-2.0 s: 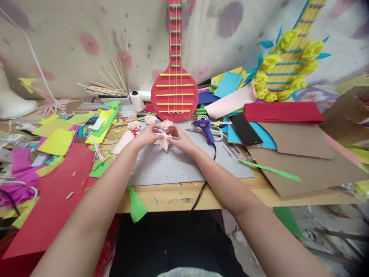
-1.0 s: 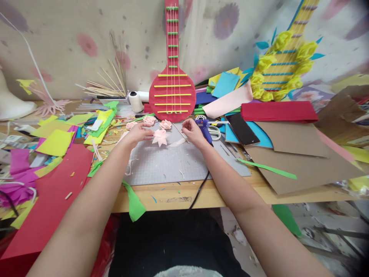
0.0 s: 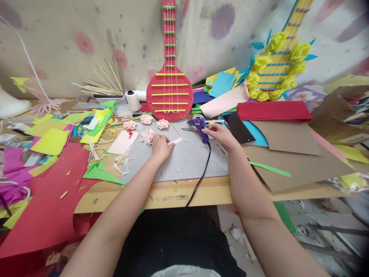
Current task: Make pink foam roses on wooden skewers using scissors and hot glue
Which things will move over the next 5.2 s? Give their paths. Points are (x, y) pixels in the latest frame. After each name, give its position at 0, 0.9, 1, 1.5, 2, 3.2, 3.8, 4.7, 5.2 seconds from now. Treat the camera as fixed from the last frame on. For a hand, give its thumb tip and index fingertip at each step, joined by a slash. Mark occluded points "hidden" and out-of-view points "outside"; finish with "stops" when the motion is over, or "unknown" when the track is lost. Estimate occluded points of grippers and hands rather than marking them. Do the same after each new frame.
blue hot glue gun: (199, 126) (202, 122) (198, 123) (192, 127) (193, 126) (194, 124) (191, 133) stops
left hand: (173, 144)/(168, 141) (170, 138)/(165, 134) (169, 139)/(167, 134) (172, 144)/(171, 144) (174, 141)/(173, 142) (173, 139)/(168, 135) (169, 138)/(163, 136) stops
right hand: (201, 130)/(207, 133) (194, 125)/(197, 125) (189, 128)/(192, 127) (185, 132)/(189, 133) (185, 132)/(188, 132) (187, 131)/(190, 131) (187, 139)/(189, 137) (186, 138)/(187, 134) (185, 140)/(185, 138)

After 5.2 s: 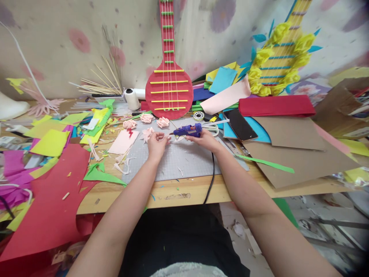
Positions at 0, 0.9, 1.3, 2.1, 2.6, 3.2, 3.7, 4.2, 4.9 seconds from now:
pink foam flower with pointed petals: (147, 135) (147, 135) (147, 135) (147, 135) (147, 135) (149, 135) (159, 139) stops
blue hot glue gun: (190, 131) (191, 130) (199, 121) stops
small pink foam petal: (168, 136) (168, 136) (169, 135) (154, 119) (138, 121) (140, 122) (147, 126) (150, 129) (149, 130)
left hand: (169, 135)/(163, 134) (168, 135)/(163, 134) (170, 135)/(165, 134) (155, 121)/(147, 117) (140, 124)/(136, 121) (143, 128)/(138, 124) (147, 130)/(144, 128) (149, 136)/(146, 131) (149, 131)/(145, 132)
right hand: (186, 138)/(186, 136) (187, 136)/(188, 132) (193, 124)/(197, 125) (195, 139)/(204, 134) (154, 143)/(159, 130) (151, 138)/(157, 122) (162, 139)/(167, 123) (165, 138)/(168, 121) (165, 138)/(168, 124)

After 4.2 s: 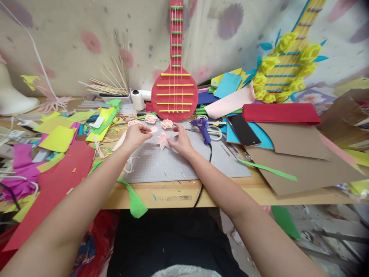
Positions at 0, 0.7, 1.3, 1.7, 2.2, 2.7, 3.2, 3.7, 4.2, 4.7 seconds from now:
left hand: (153, 136)/(150, 132) (153, 132)/(149, 132) (160, 136)/(157, 130) (159, 137)/(156, 132) (157, 130)/(157, 129) (161, 139)/(162, 131) (164, 140)/(162, 132) (161, 135)/(158, 128) (155, 123)/(152, 122) (181, 143)/(180, 134)
right hand: (168, 139)/(172, 123) (169, 139)/(172, 125) (171, 140)/(171, 127) (169, 139)/(170, 127) (163, 136)/(169, 126) (164, 137)/(167, 127) (163, 136)/(167, 127) (185, 128)/(184, 125) (185, 141)/(180, 137) (183, 143)/(182, 138)

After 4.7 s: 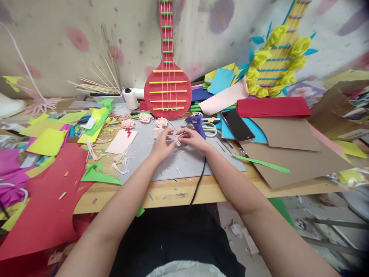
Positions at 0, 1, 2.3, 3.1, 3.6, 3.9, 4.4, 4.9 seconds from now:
blue hot glue gun: (197, 124) (197, 124) (197, 124) (184, 130) (183, 130) (183, 130) (184, 128) (187, 127)
small pink foam petal: (175, 138) (175, 141) (172, 139) (159, 133) stops
left hand: (176, 141)/(175, 133) (173, 144)/(172, 135) (171, 138)/(170, 138) (155, 134)/(154, 133) (155, 134)/(155, 133) (155, 134)/(155, 133) stops
right hand: (178, 141)/(177, 136) (180, 143)/(180, 139) (197, 128)/(203, 129) (180, 135)/(185, 142) (180, 135)/(185, 141) (180, 135)/(185, 140) (180, 134)/(186, 140) (183, 131)/(186, 138)

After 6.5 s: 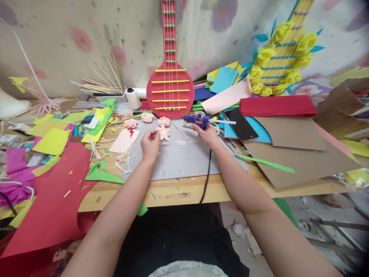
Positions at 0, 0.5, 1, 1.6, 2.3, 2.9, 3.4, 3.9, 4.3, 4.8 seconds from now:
left hand: (160, 133)/(159, 132) (156, 133)/(152, 130) (155, 132)/(152, 130) (162, 134)/(159, 132) (160, 128)/(157, 124) (159, 128)/(152, 127) (156, 125)/(151, 125) (159, 133)/(155, 124) (163, 132)/(157, 125) (161, 126)/(151, 124)
right hand: (193, 124)/(195, 128) (193, 126)/(199, 123) (189, 139)/(195, 136) (164, 136)/(158, 129) (168, 128)/(172, 120) (165, 129)/(168, 123) (163, 131)/(166, 124) (170, 127)/(171, 122) (178, 123)/(178, 121) (185, 135)/(183, 135)

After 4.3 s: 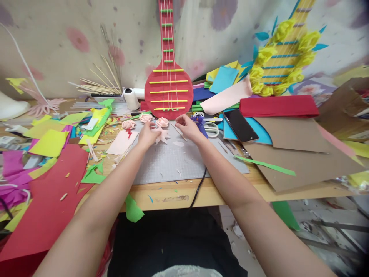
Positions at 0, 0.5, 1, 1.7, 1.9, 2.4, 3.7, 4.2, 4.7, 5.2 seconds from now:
blue hot glue gun: (199, 123) (199, 123) (199, 123) (207, 116) (202, 122) (192, 131) (193, 131) (191, 132) (192, 131) (195, 128)
small pink foam petal: (179, 143) (179, 143) (178, 143) (177, 136) (171, 136) (171, 138) stops
left hand: (161, 133)/(155, 126) (159, 127)/(149, 125) (179, 145)/(180, 141) (178, 138)/(178, 138) (173, 138)/(170, 134) (173, 142)/(168, 134) (173, 143)/(166, 131) (174, 142)/(166, 131) stops
right hand: (176, 124)/(177, 122) (184, 136)/(181, 137) (201, 130)/(208, 132) (199, 122)/(201, 121) (197, 126)/(196, 130) (190, 135)/(196, 140) (192, 137)/(197, 142) (189, 139)/(196, 143) (190, 137)/(197, 141) (192, 132)/(197, 138)

